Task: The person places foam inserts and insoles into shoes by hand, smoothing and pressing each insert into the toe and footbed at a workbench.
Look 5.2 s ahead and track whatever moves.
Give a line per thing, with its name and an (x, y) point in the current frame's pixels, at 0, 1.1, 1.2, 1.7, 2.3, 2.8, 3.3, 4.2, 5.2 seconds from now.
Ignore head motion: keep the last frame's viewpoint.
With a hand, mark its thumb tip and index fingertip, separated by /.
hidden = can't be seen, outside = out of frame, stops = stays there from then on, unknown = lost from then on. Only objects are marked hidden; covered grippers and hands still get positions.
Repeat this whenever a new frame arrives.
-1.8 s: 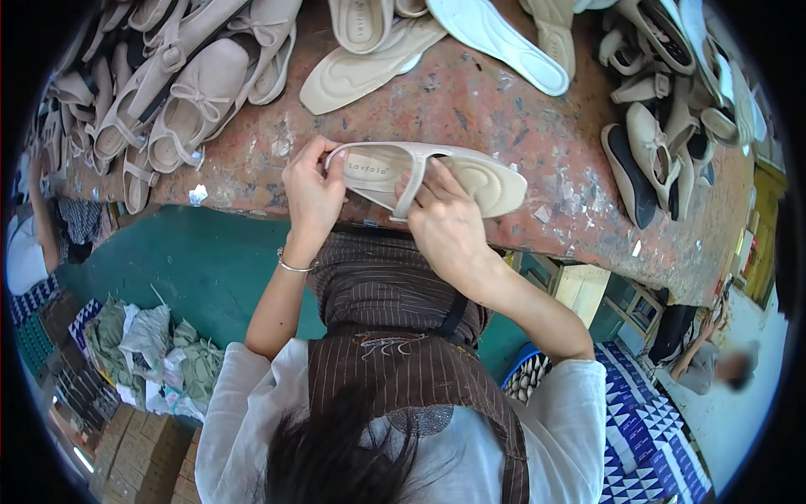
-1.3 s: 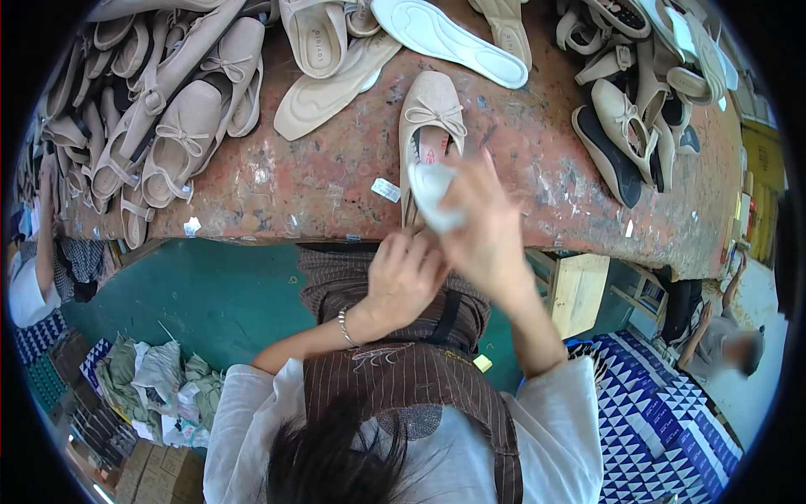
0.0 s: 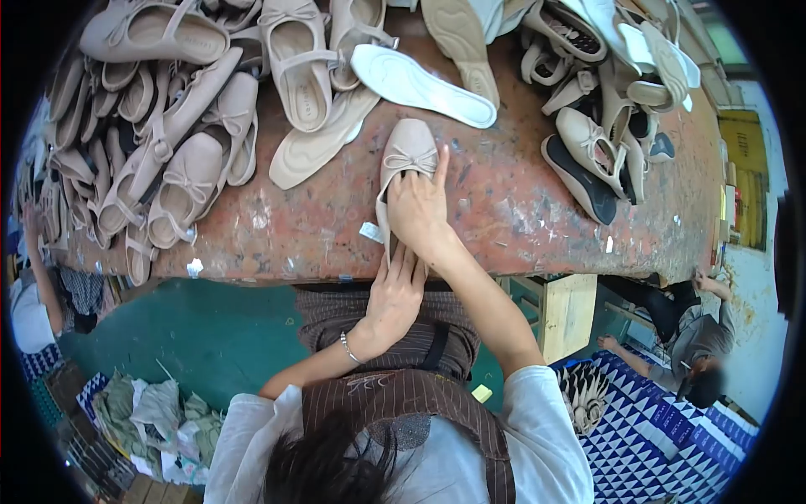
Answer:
beige ballet flat with bow and strap: hidden (584, 33) (584, 33) (478, 188) (391, 217) (379, 213) (372, 212) (387, 205) (414, 179)
beige insole with white foam underside: (422, 86) (551, 175) (574, 215) (570, 263) (467, 224) (398, 215) (387, 213) (398, 200) hidden
left hand: (416, 278)/(415, 253) outside (549, 34)/(517, 30) (416, 181)/(418, 177) (345, 233)/(311, 204) (351, 247)/(313, 204) (344, 238)/(313, 206) (324, 223)/(324, 226) (420, 284)/(426, 258)
right hand: (396, 189)/(402, 178) (544, 186)/(557, 152) (589, 218)/(581, 177) (577, 250)/(561, 243) (461, 243)/(443, 231) (390, 234)/(381, 229) (376, 230)/(359, 224) (408, 220)/(400, 198) (412, 200)/(421, 162)

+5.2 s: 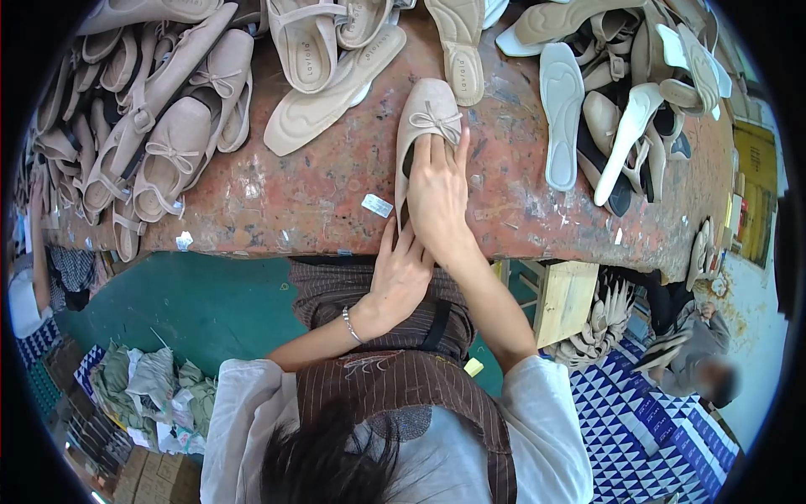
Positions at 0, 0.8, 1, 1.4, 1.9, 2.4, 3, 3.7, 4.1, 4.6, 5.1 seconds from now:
beige ballet flat with bow and strap: (426, 151) (423, 152) (112, 16) hidden hidden hidden hidden hidden hidden hidden hidden
beige ballet flat with bow and strap: hidden hidden hidden (605, 51) (606, 49) (416, 178) (372, 195) (365, 198) (372, 197) (423, 185) (426, 174)
beige insole with white foam underside: (562, 116) (562, 116) (563, 102) (537, 129) (552, 288) (518, 285) (429, 196) (387, 194) (388, 195) (428, 207) (429, 174)
left hand: (424, 263)/(432, 236) (414, 257)/(411, 232) (86, 177)/(83, 162) unknown
right hand: (422, 173)/(434, 132) (460, 174)/(434, 154) (563, 180)/(567, 144) (545, 186)/(538, 162) (587, 267)/(572, 238) (545, 260)/(509, 251) (410, 222)/(392, 206) (363, 221)/(341, 203) (382, 232)/(372, 212) (446, 208)/(446, 192) (430, 209)/(429, 178)

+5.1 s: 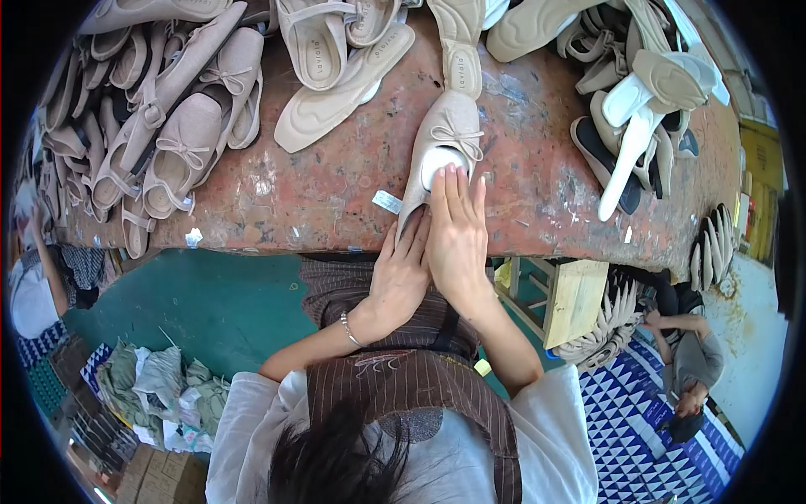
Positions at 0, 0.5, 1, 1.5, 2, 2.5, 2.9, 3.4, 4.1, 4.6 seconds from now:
beige ballet flat with bow and strap: (437, 170) (438, 167) (419, 161) hidden hidden hidden hidden hidden hidden hidden
beige ballet flat with bow and strap: hidden hidden hidden hidden hidden outside hidden (421, 202) (378, 203) (370, 203)
beige insole with white foam underside: hidden hidden outside outside (576, 90) (580, 199) (603, 207) (535, 243) (397, 200) (383, 202)
beige insole with white foam underside: (533, 23) (533, 23) (533, 23) (543, 40) (549, 170) (542, 121) stops
left hand: (427, 260)/(432, 227) (427, 263)/(430, 230) (390, 253)/(391, 229) unknown
right hand: (441, 205)/(440, 174) (438, 174)/(445, 145) (475, 145)/(456, 127) (578, 27)/(590, 19) (627, 160)/(620, 148) (536, 200)/(522, 165) (598, 187)/(557, 172) (501, 256)/(498, 228) (383, 225)/(378, 218) (378, 223)/(361, 208)

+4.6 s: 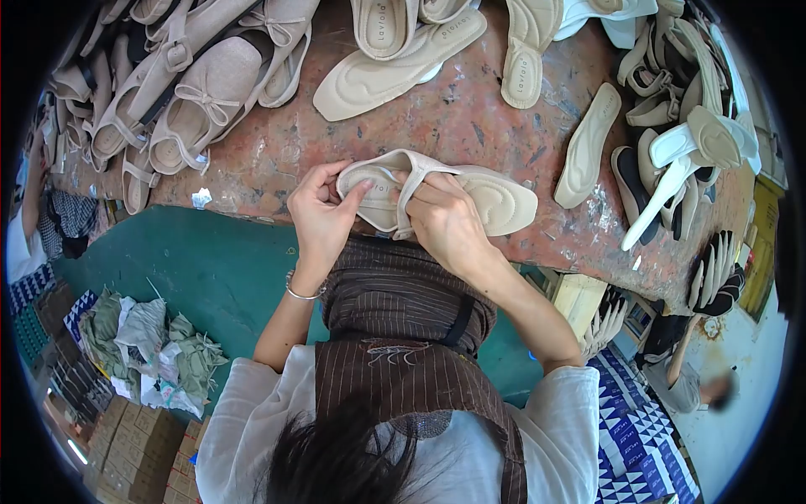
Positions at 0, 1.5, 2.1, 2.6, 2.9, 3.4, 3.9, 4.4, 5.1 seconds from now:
beige ballet flat with bow and strap: (409, 192) (479, 151) (483, 156) (405, 78) hidden hidden hidden hidden hidden
beige insole with white foam underside: (441, 202) (499, 170) hidden hidden hidden hidden hidden hidden hidden
beige ballet flat with bow and strap: (658, 68) (658, 68) (658, 68) (658, 68) (658, 68) (666, 66) (500, 194) (467, 198) (440, 190)
beige insole with white foam underside: (588, 145) (588, 145) (588, 145) (588, 145) (594, 129) (588, 205) (574, 249) (521, 225) (457, 195)
left hand: (362, 181)/(349, 164) (453, 244)/(461, 210) (452, 246)/(458, 217) (291, 217)/(283, 181) unknown
right hand: (415, 215)/(401, 196) (478, 193)/(479, 173) (477, 170)/(494, 135) (603, 157)/(603, 135) (579, 132)/(627, 130) (617, 210)/(597, 181) (607, 253)/(577, 234) (520, 250)/(527, 218) (447, 215)/(432, 201)

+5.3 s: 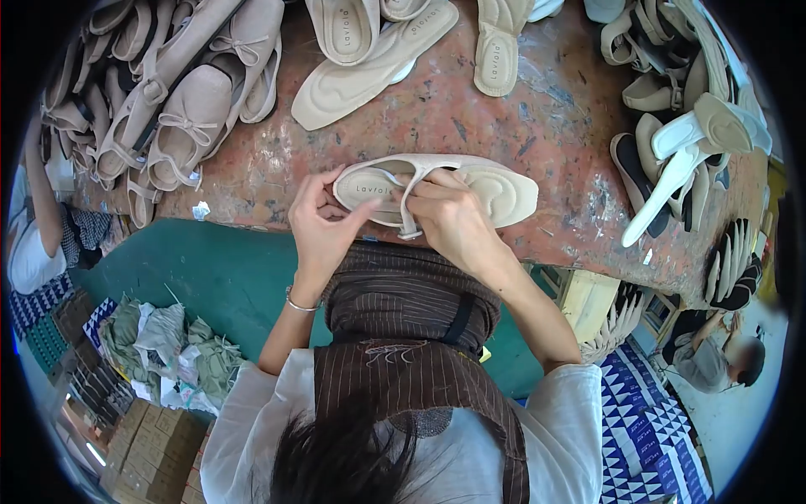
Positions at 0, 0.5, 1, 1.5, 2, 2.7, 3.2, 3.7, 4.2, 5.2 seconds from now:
beige ballet flat with bow and strap: (416, 189) (423, 199) (464, 187) (464, 154) (463, 152) (458, 147) hidden hidden hidden hidden
beige insole with white foam underside: (438, 193) (443, 199) (466, 169) (452, 149) (470, 139) hidden hidden hidden hidden hidden
beige ballet flat with bow and strap: hidden hidden hidden hidden hidden hidden (664, 21) (664, 21) (676, 35) (400, 171)
beige insole with white foam underside: (660, 193) (660, 193) (660, 193) (660, 193) (660, 193) (660, 193) (676, 175) (667, 251) (600, 234) (495, 190)
left hand: (372, 198)/(349, 168) (346, 168)/(345, 172) (417, 236)/(399, 238) (443, 253)/(451, 219) (449, 258)/(458, 222) (449, 242)/(455, 218) unknown
right hand: (420, 215)/(405, 199) (421, 231)/(404, 205) (498, 146)/(521, 93) (460, 173)/(464, 132) (454, 200)/(475, 164) (448, 146)/(453, 135) (656, 194)/(695, 188) (680, 296)/(690, 237) (634, 239)/(613, 199) (471, 209)/(459, 191)

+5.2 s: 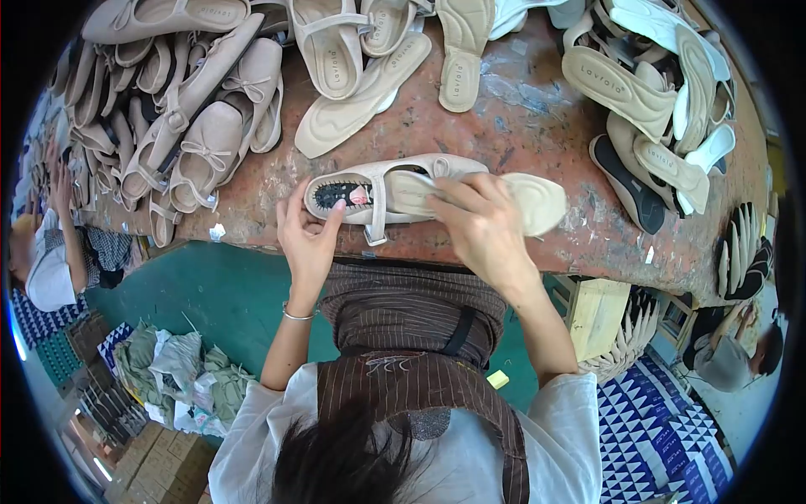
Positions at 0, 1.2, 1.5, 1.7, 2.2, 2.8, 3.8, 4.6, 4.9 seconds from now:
beige ballet flat with bow and strap: (393, 192) (389, 195) (411, 181) (427, 185) (432, 171) (435, 168) hidden hidden hidden
beige insole with white foam underside: (476, 199) (402, 193) (415, 173) (424, 181) (421, 172) hidden hidden hidden hidden
beige insole with white foam underside: (463, 48) (463, 48) (463, 48) (463, 48) (463, 48) (463, 48) (458, 36) (492, 134) (503, 151)
beige insole with white foam underside: outside outside outside outside outside outside outside (515, 9) outside
left hand: (338, 207)/(310, 180) (318, 178)/(319, 180) (349, 223)/(345, 227) (415, 266)/(406, 264) (431, 265)/(434, 231) (431, 266)/(434, 239) unknown
right hand: (452, 216)/(439, 200) (376, 222)/(353, 204) (426, 162)/(431, 137) (437, 173)/(445, 142) (424, 191)/(426, 163) (429, 185)/(435, 155) (456, 62)/(510, 36) (493, 177)/(490, 135) (531, 204)/(518, 173)

